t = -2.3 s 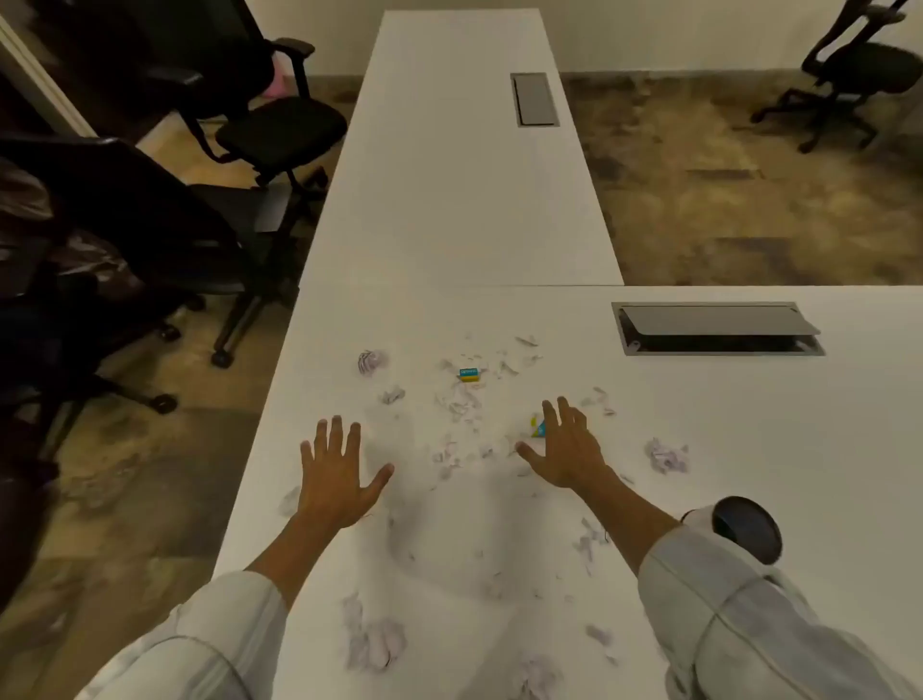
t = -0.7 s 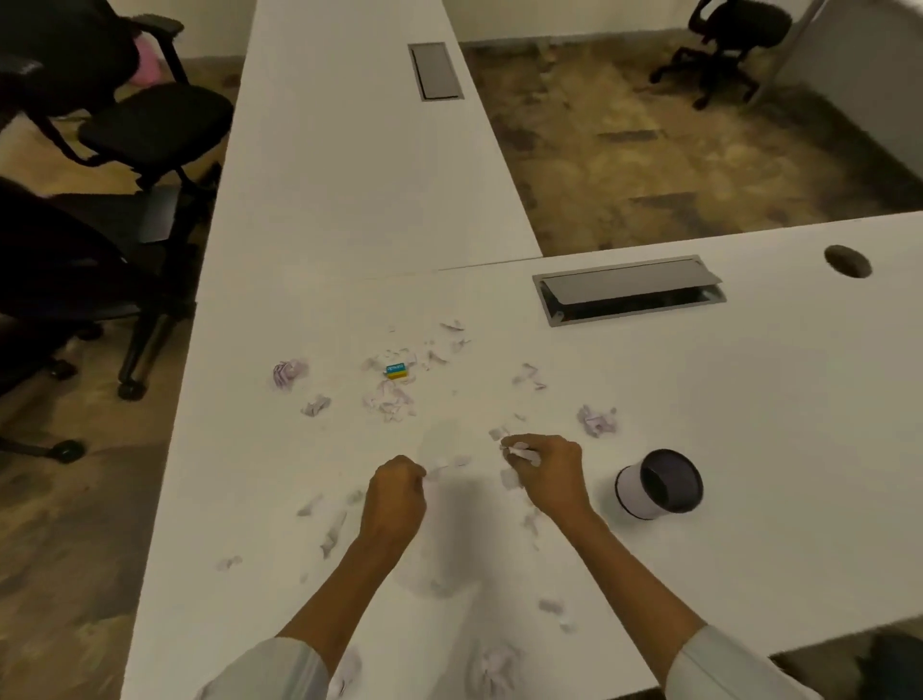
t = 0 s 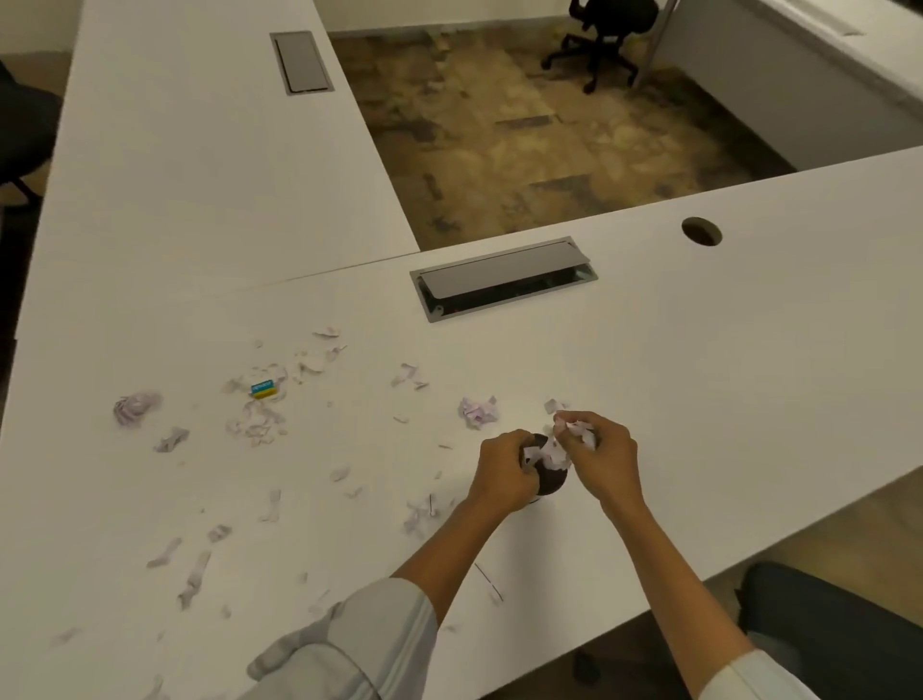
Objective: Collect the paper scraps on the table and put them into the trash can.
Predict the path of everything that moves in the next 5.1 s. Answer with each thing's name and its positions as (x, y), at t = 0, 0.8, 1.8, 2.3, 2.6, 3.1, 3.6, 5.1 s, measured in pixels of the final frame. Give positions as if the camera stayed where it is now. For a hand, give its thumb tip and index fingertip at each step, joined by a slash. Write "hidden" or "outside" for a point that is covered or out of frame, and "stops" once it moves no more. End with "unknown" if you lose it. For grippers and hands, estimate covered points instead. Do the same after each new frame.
large crumpled paper: outside outside outside (221, 674) (329, 566) (520, 470) (542, 469) hidden
crumpled white paper wad: (374, 682) (374, 682) (361, 663) (370, 632) (497, 500) (547, 458) hidden hidden
crumpled lilac paper wad: (477, 411) (477, 411) (477, 411) (477, 411) (477, 411) (477, 411) (477, 411) (543, 459)
left hand: (533, 469)/(534, 444) (425, 540)/(413, 494) outside/(188, 678) (232, 693)/(222, 659) (340, 586)/(333, 555) (530, 484)/(522, 453) (556, 492)/(541, 429) (330, 528)/(298, 487)
right hand: (560, 424)/(560, 416) (534, 474)/(530, 457) outside/(351, 695) (358, 652)/(363, 624) (478, 502)/(489, 488) (545, 454)/(549, 441) (595, 452)/(596, 444) (536, 465)/(538, 449)

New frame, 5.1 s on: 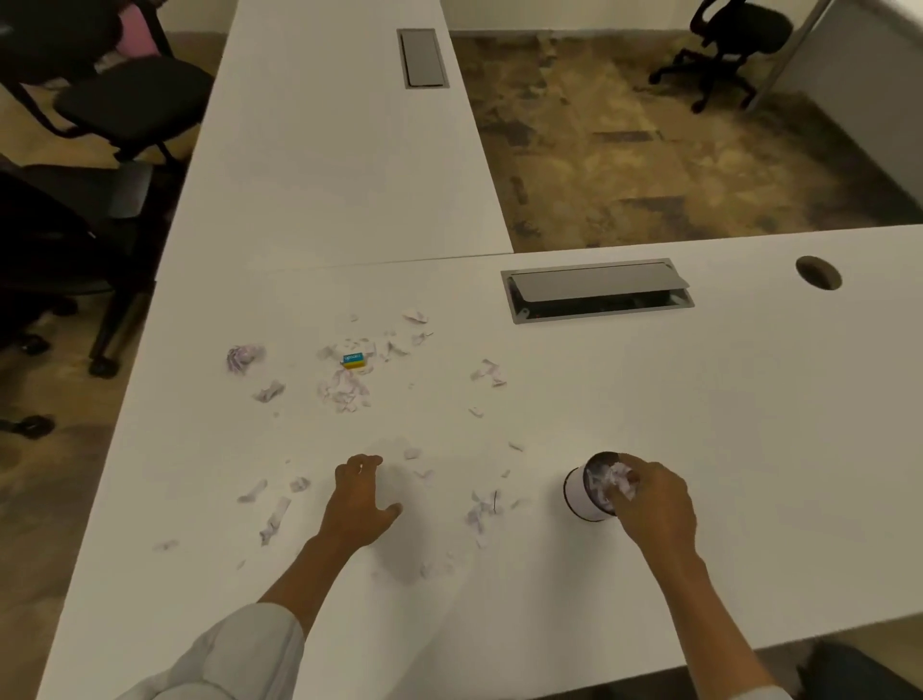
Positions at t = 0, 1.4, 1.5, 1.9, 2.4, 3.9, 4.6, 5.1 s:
round crumpled paper ball: (244, 357) (244, 357) (244, 357) (254, 352) (290, 376) (597, 467) hidden hidden
blue and yellow striped scrap: (353, 361) (353, 361) (353, 361) (357, 357) hidden (639, 485) (628, 494) hidden
cluster of shredded paper: (345, 391) (345, 391) (345, 391) (345, 391) (328, 388) (374, 431) stops
left hand: (401, 502)/(376, 457) (267, 436)/(218, 378) (265, 416)/(220, 351) (285, 405)/(267, 334) (284, 406)/(296, 376) (607, 463)/(596, 459) (611, 507)/(594, 451) (599, 542)/(610, 462)
right hand: (615, 484)/(617, 468) (373, 362)/(407, 326) (361, 343)/(398, 308) (332, 347)/(366, 315) (334, 397)/(330, 371) (649, 461)/(649, 454) (632, 469)/(637, 445) (611, 511)/(613, 465)

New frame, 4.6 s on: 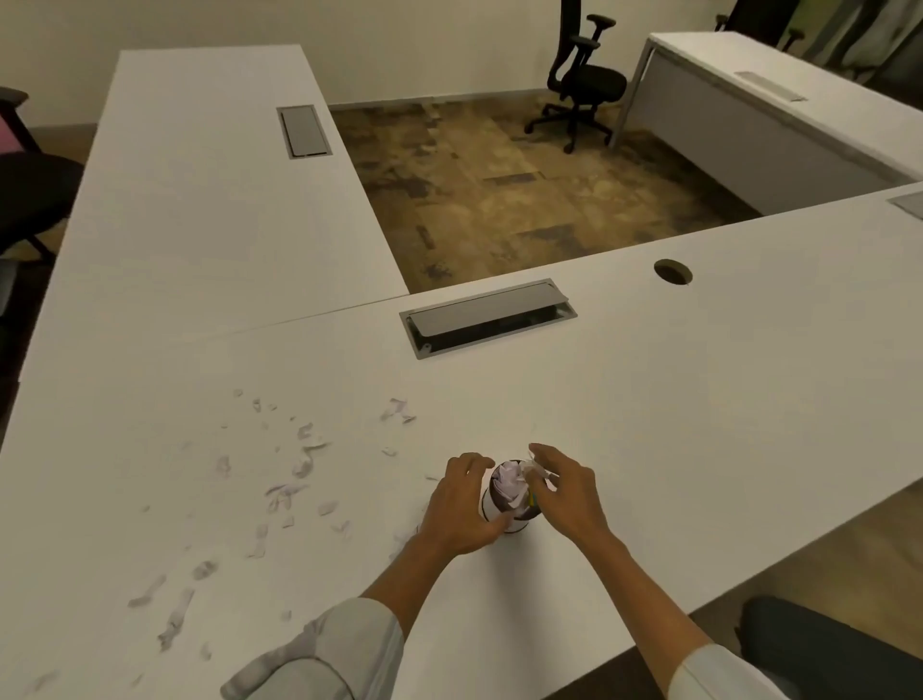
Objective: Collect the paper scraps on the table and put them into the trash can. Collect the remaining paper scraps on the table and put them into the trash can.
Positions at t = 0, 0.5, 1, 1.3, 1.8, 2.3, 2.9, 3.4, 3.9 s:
cluster of shredded paper: (284, 494) (284, 494) (284, 494) (284, 494) (284, 494) (269, 490) (227, 538) (317, 509) (375, 498)
left hand: (515, 513)/(493, 463) (512, 551)/(511, 471) (502, 534)/(478, 455) (398, 537)/(355, 473) (210, 623)/(116, 582) (222, 591)/(146, 557) (198, 602)/(105, 603) outside/(216, 637) (274, 589)/(290, 584)
right hand: (529, 473)/(531, 449) (519, 517)/(515, 473) (521, 486)/(518, 472) (448, 474)/(444, 452) (356, 424)/(385, 396) (249, 500)/(266, 452) (215, 576)/(214, 529) (359, 535)/(325, 524) (360, 498)/(353, 490)

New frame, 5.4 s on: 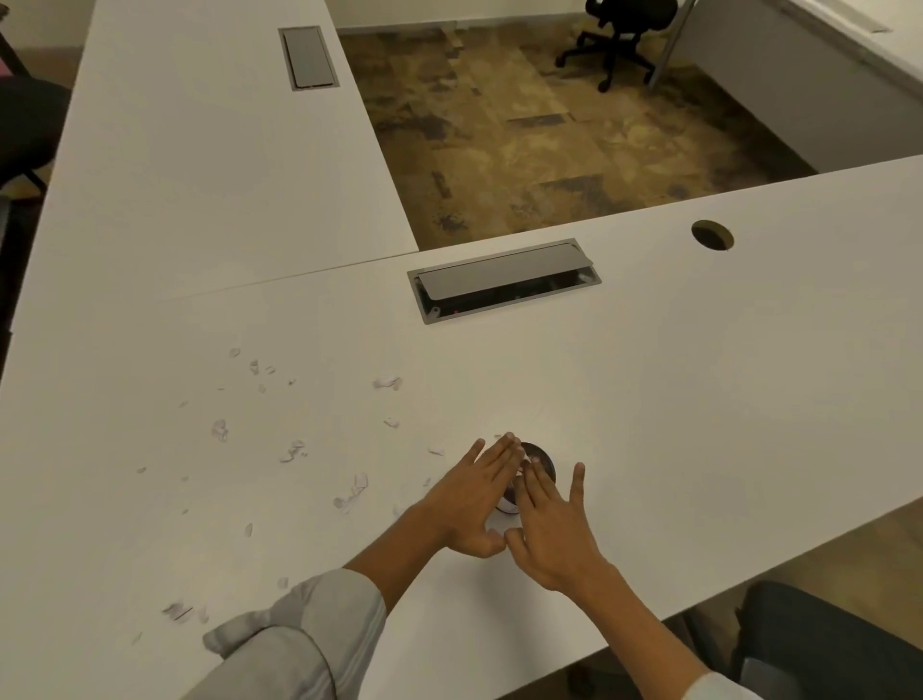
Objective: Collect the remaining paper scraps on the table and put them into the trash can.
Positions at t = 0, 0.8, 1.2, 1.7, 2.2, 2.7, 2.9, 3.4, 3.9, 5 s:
left hand: (509, 531)/(522, 450) (507, 560)/(533, 472) (516, 542)/(535, 463) (366, 523)/(340, 450) (194, 521)/(113, 484) (193, 441)/(151, 396) (199, 427)/(187, 392) (169, 480)/(138, 458) (220, 531)/(224, 532) (259, 610)/(276, 602)
right hand: (507, 524)/(515, 469) (544, 481)/(546, 455) (561, 492)/(562, 458) (390, 406)/(402, 389) (332, 408)/(369, 380) (207, 375)/(235, 340) (196, 416)/(212, 386) (266, 398)/(270, 387) (340, 518)/(311, 497) (444, 512)/(426, 500)

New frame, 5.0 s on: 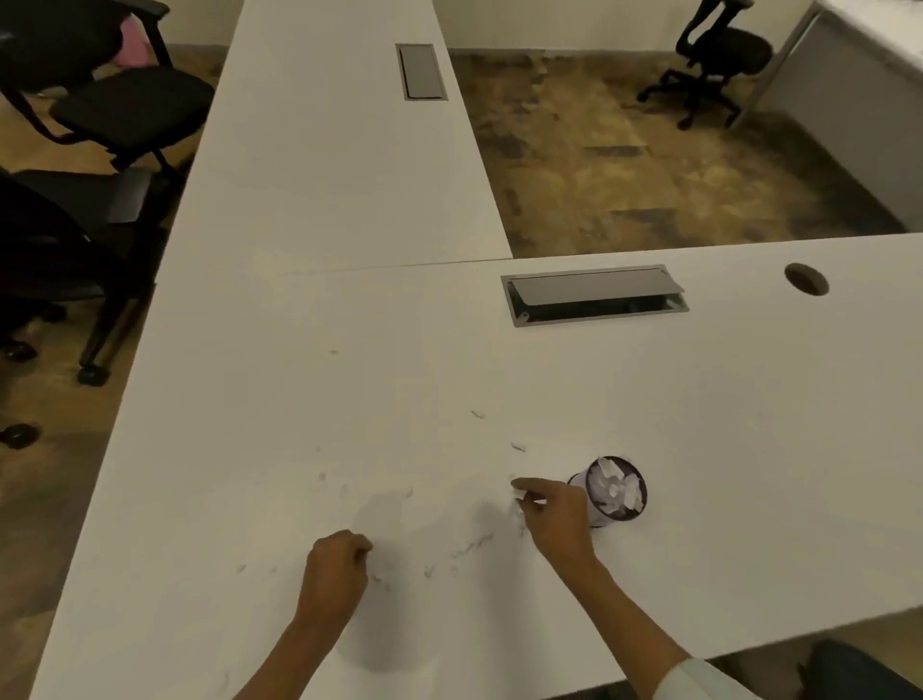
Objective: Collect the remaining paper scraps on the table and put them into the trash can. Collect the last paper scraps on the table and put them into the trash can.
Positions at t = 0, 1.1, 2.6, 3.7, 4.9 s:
bunch of tiny paper bits: (470, 547) (470, 547) (470, 547) (444, 582) (609, 479)
left hand: (355, 562)/(370, 558) (623, 520)/(611, 446) (385, 622)/(329, 557) (381, 674)/(395, 637) (591, 488)/(597, 463)
right hand: (533, 502)/(517, 487) (617, 515)/(618, 464) (544, 577)/(571, 539) (475, 607)/(463, 602) (616, 504)/(624, 463)

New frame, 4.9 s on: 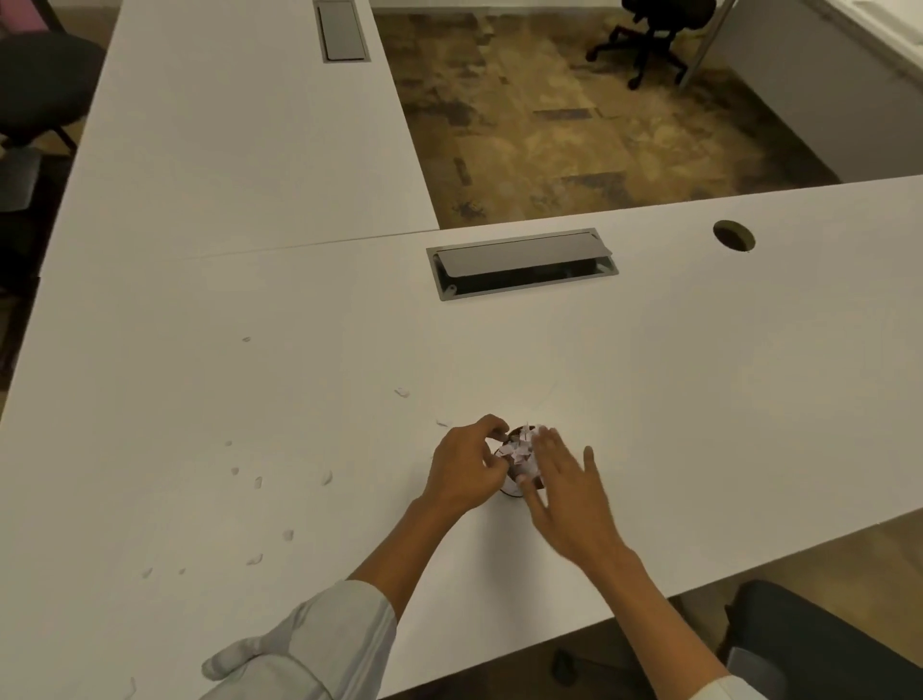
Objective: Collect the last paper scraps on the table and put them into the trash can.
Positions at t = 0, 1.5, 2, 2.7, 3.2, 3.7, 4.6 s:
left hand: (500, 460)/(506, 434) (233, 593)/(125, 582) (198, 472)/(133, 436) (276, 389)/(257, 361) (229, 460)/(179, 444) (296, 524)/(262, 493) (162, 615)/(94, 602)
right hand: (526, 474)/(536, 433) (410, 461)/(437, 428) (372, 403)/(406, 379) (387, 450)/(422, 417) (442, 393)/(503, 406) (302, 505)/(346, 466) (274, 477)/(290, 435)

